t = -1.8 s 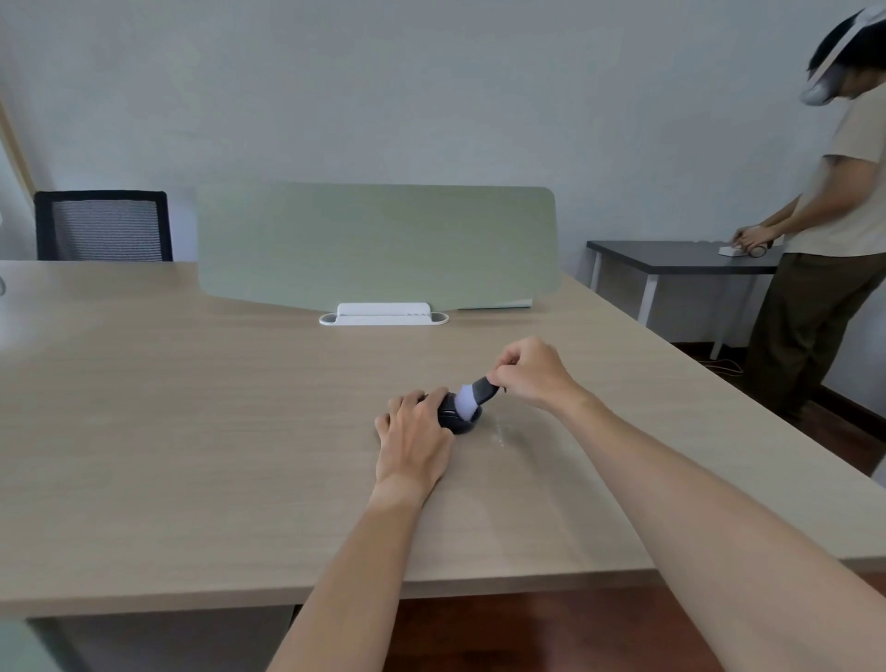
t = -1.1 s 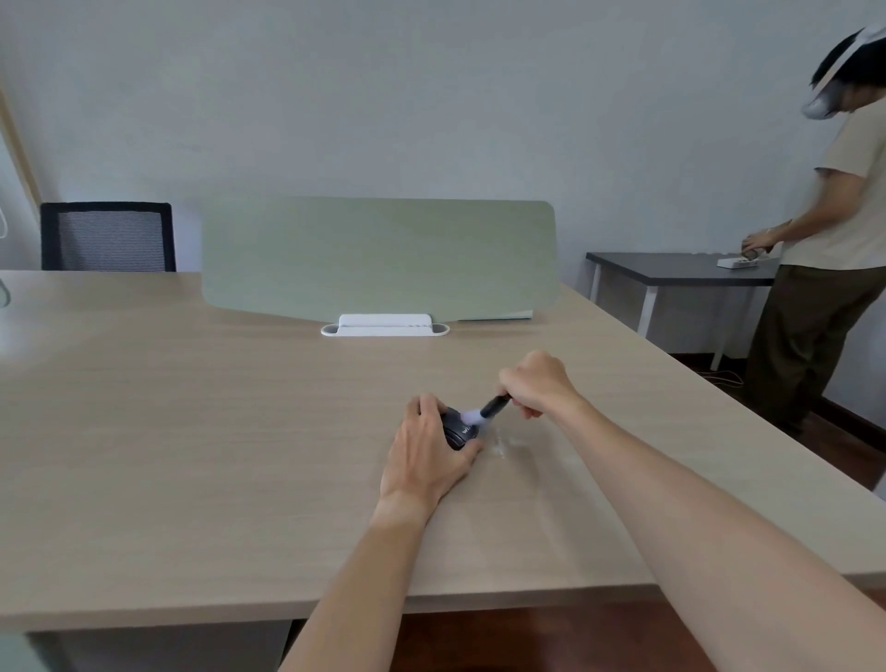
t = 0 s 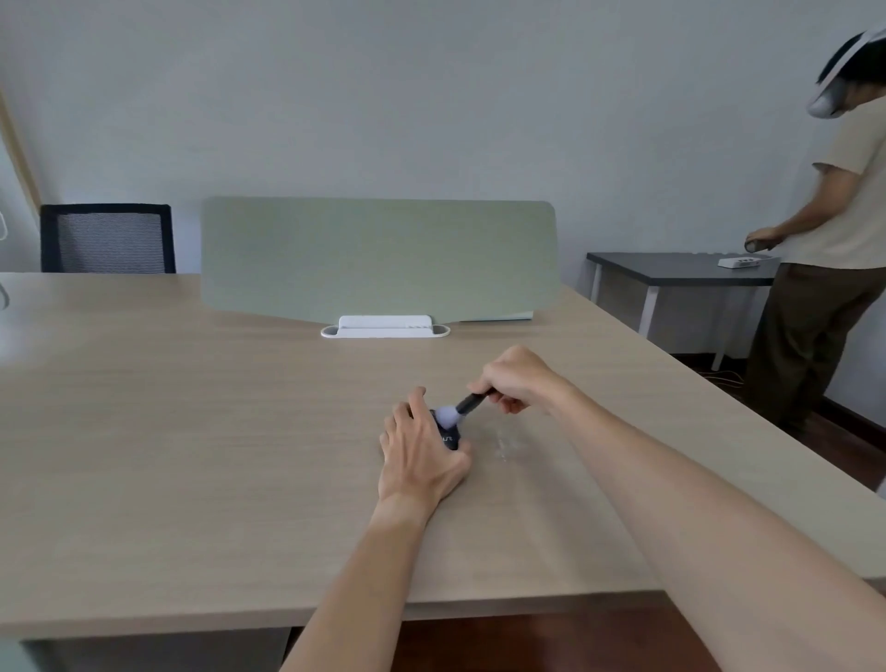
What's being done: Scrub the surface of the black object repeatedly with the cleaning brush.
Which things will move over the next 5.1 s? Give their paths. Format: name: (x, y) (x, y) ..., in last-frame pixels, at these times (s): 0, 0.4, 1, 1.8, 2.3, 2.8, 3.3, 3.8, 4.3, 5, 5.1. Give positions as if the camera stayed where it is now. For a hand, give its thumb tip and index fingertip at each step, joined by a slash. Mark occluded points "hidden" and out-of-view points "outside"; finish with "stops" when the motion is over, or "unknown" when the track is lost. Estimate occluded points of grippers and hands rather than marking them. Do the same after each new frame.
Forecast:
black cleaning brush with pale bristles: (467, 405) (456, 401) (472, 396) (450, 402) (475, 385) (475, 392) (469, 391) (483, 397) (478, 386) (448, 399) (450, 404)
right hand: (476, 391)/(486, 394) (475, 395)/(470, 395) (492, 384)/(478, 387) (469, 393)/(460, 390) (503, 376)/(483, 372) (502, 384)/(478, 379) (487, 387)/(476, 379) (503, 385)/(490, 385) (501, 376)/(486, 377) (466, 382)/(463, 389) (470, 389)/(461, 396)

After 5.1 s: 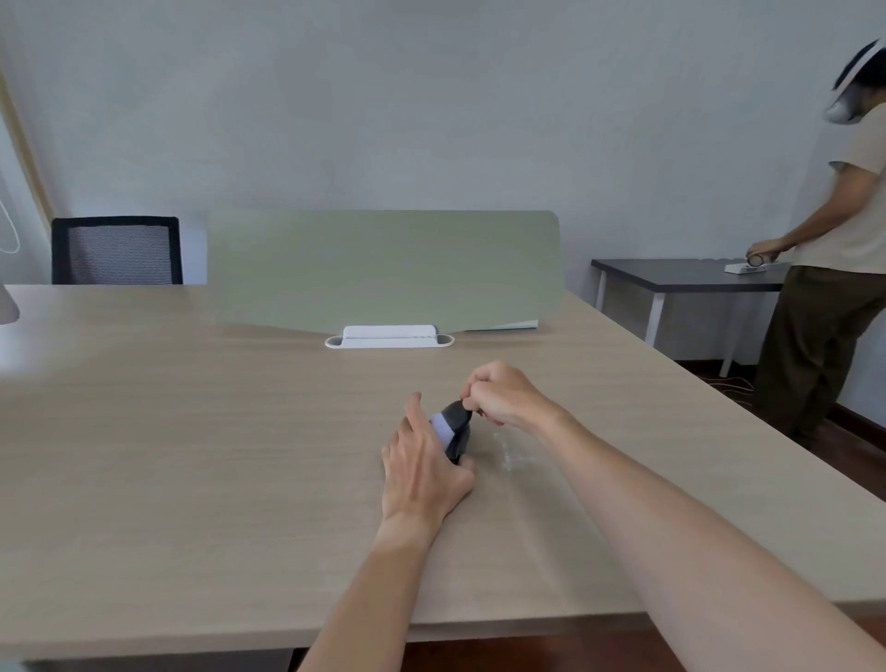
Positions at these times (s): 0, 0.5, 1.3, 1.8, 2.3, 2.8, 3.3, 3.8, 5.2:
black cleaning brush with pale bristles: (454, 417) (470, 418) (476, 396) (478, 404) (465, 424) (448, 419) (433, 404) (487, 425) (454, 404)
right hand: (475, 401)/(466, 408) (486, 405)/(470, 404) (497, 379)/(497, 382) (498, 393)/(489, 393) (488, 414)/(474, 410) (464, 409)/(453, 406) (445, 398)/(433, 396) (496, 403)/(498, 407) (474, 392)/(469, 398)

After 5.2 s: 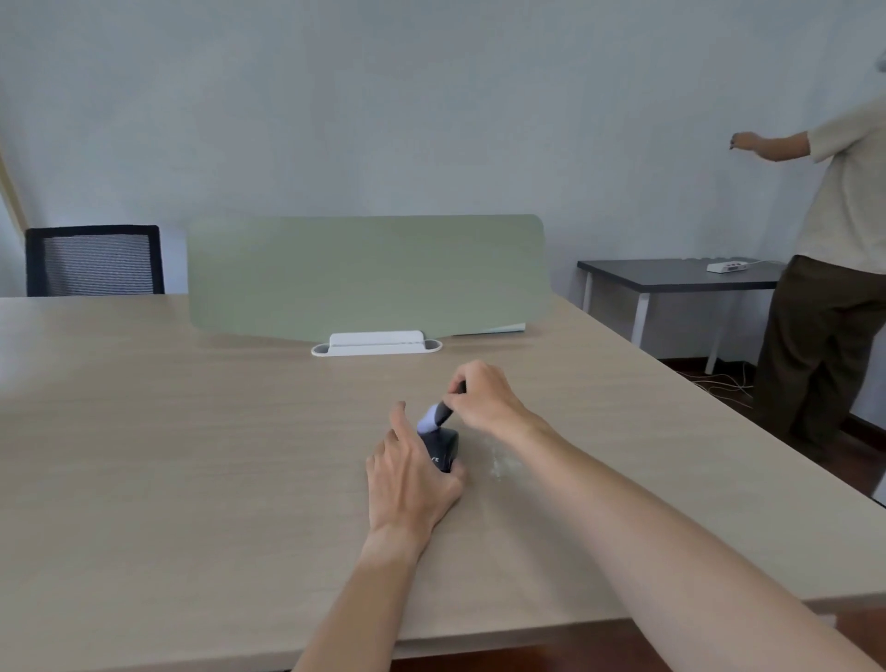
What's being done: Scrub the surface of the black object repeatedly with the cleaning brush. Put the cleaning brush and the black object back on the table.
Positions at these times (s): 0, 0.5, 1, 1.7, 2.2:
black cleaning brush with pale bristles: (442, 412) (465, 425) (480, 434) (485, 445) (483, 444)
left hand: (453, 448)/(398, 401) (455, 455)/(420, 415) (450, 460)/(433, 432) (441, 459)/(428, 433) (442, 459)/(427, 437)
right hand: (461, 398)/(456, 404) (490, 409)/(484, 411) (499, 421)/(483, 423) (516, 471)/(493, 465) (508, 473)/(496, 481)

